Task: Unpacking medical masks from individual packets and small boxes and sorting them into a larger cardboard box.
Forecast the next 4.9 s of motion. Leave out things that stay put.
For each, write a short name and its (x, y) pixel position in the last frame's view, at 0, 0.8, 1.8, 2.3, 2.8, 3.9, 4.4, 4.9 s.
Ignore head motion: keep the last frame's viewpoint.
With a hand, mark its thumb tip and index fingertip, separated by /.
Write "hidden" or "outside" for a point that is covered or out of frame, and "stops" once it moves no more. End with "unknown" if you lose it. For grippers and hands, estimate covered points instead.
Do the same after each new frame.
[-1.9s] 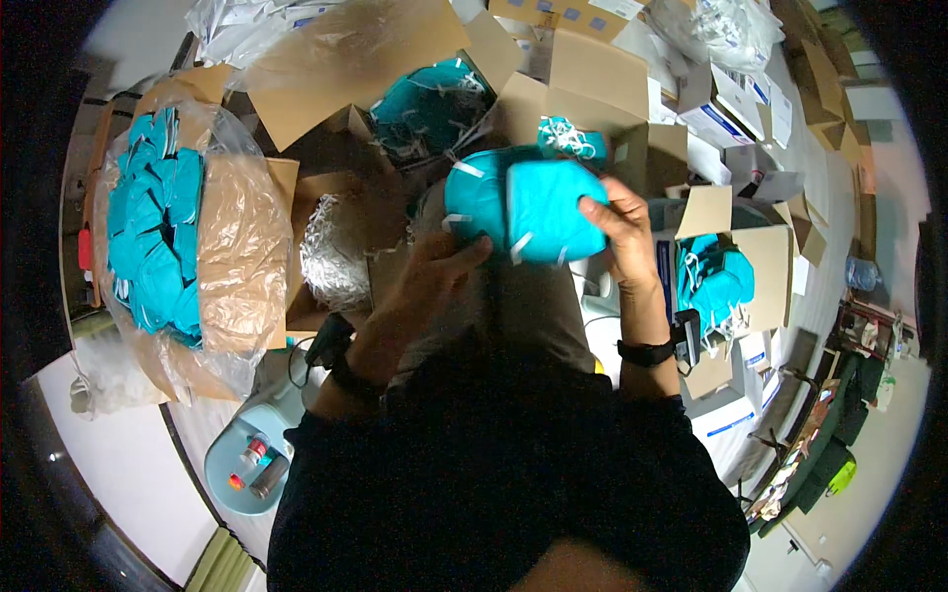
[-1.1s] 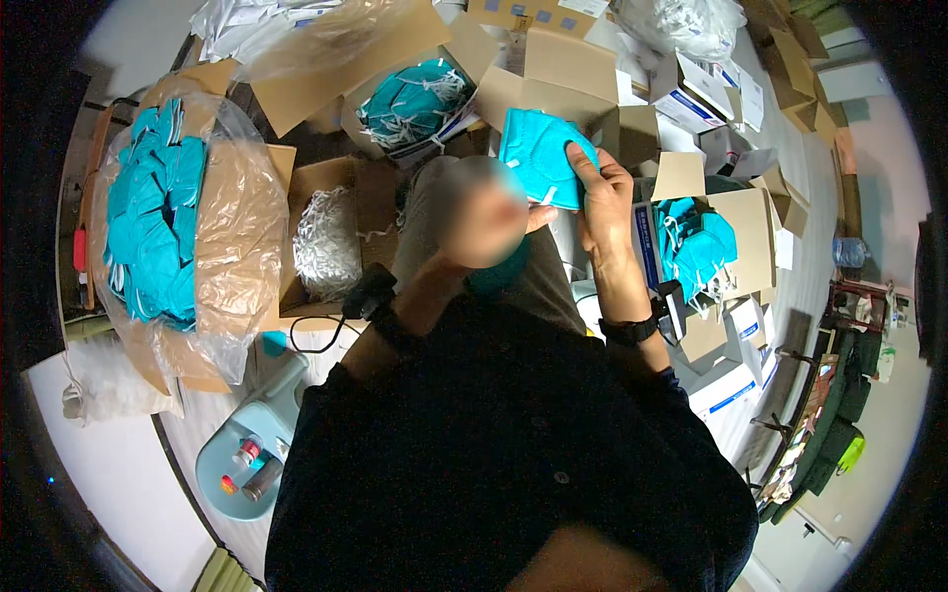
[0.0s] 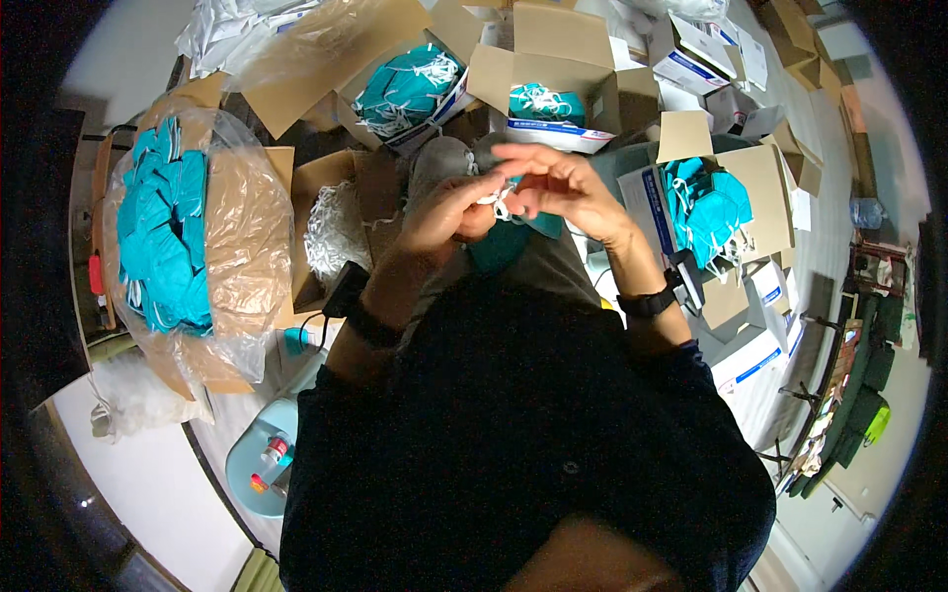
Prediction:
teal mask with white straps: (538, 212) (555, 237) (573, 267) (566, 276) (567, 249) (553, 190) (512, 181) (558, 237)
teal mask with white straps: (496, 247) (496, 247) (500, 233) (504, 214) (538, 165) (543, 176) (505, 171) (513, 178)
left hand: (496, 182)/(509, 211) (491, 238)/(489, 269) (486, 207)/(481, 198) (488, 197)/(486, 195) (513, 184)/(515, 183) (490, 167)/(517, 205) (507, 197)/(509, 213) (536, 204)/(534, 229)
right hand: (529, 196)/(506, 156) (574, 178)/(578, 181) (540, 222)/(550, 212) (527, 228)/(528, 219) (566, 143)/(567, 152) (590, 157)/(583, 139) (525, 202)/(518, 202) (583, 139)/(580, 144)

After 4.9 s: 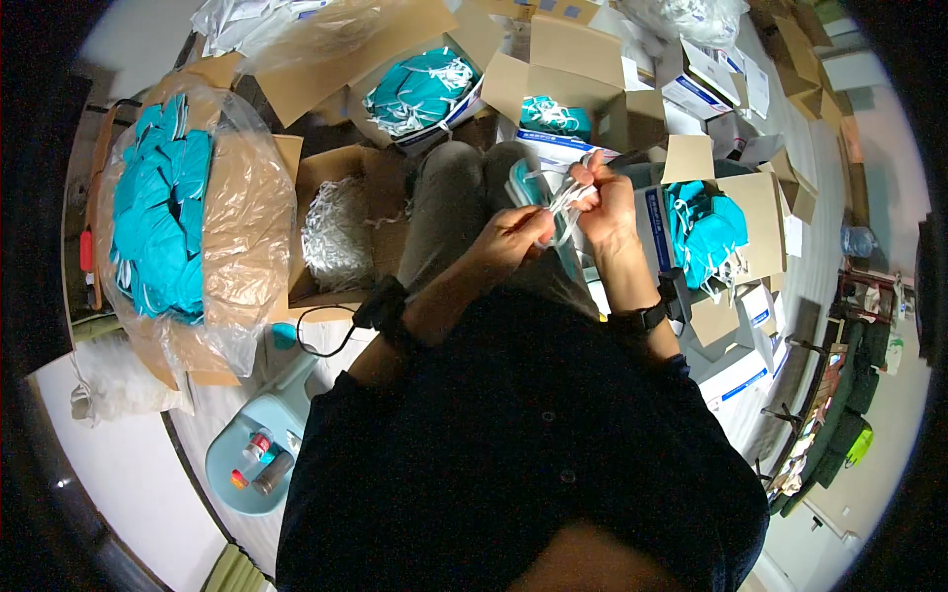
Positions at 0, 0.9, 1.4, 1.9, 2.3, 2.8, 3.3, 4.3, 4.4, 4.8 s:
teal mask with white straps: (564, 249) (552, 176) (593, 87) (578, 105) (578, 105) hidden hidden hidden hidden hidden
teal mask with white straps: (526, 188) (542, 137) (582, 74) (575, 102) (575, 102) hidden hidden hidden hidden hidden
open cardboard box of teal masks: (421, 93) (421, 93) (421, 93) (421, 93) (417, 93) (453, 86) (550, 89) (517, 176) (506, 180) (517, 201)
small stack of teal masks: hidden hidden hidden hidden hidden hidden hidden (519, 138) (519, 138) (536, 176)
left hand: (548, 215)/(543, 240) (528, 147)/(543, 157) (475, 117)/(492, 118) (408, 141)/(422, 142) (384, 196)/(396, 188) (383, 197)/(396, 186) (407, 183)/(416, 179) (374, 55)/(371, 61) (459, 108)/(433, 102) (512, 160)/(486, 133)
right hand: (595, 156)/(593, 161) (588, 75)/(576, 101) (620, 27)/(606, 47) (496, 118)/(494, 124) (455, 103)/(453, 107) (500, 79)/(499, 87) (648, 96)/(641, 105) (591, 267)/(602, 229) (577, 272)/(591, 232) (576, 299)/(598, 301)

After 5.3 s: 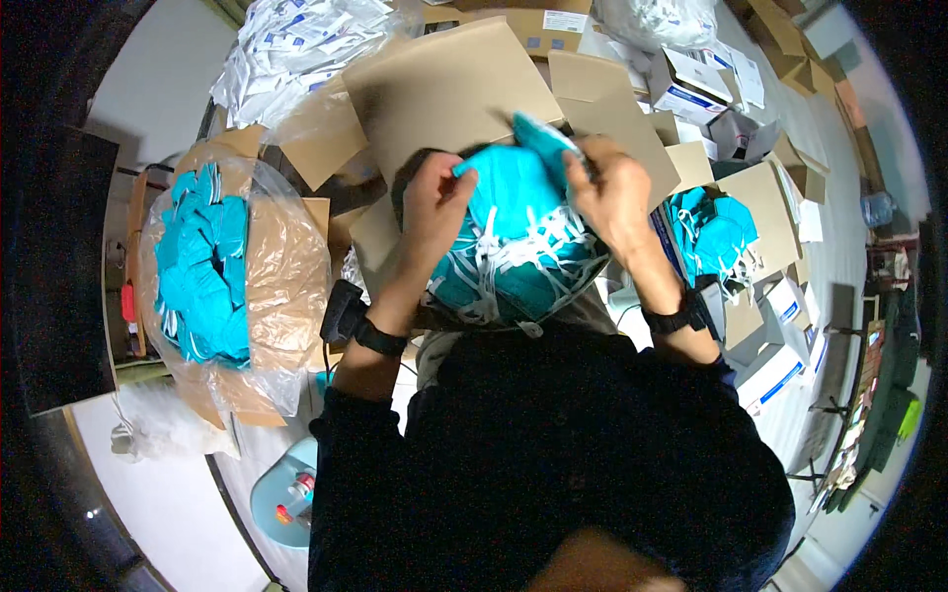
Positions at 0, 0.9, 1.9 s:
small stack of teal masks: (518, 178) (522, 109) (533, 66)
left hand: (472, 173)/(462, 168) (476, 128)/(456, 113) (530, 138)/(537, 139)
right hand: (572, 159)/(574, 149) (559, 99)/(558, 98) (582, 56)/(574, 60)

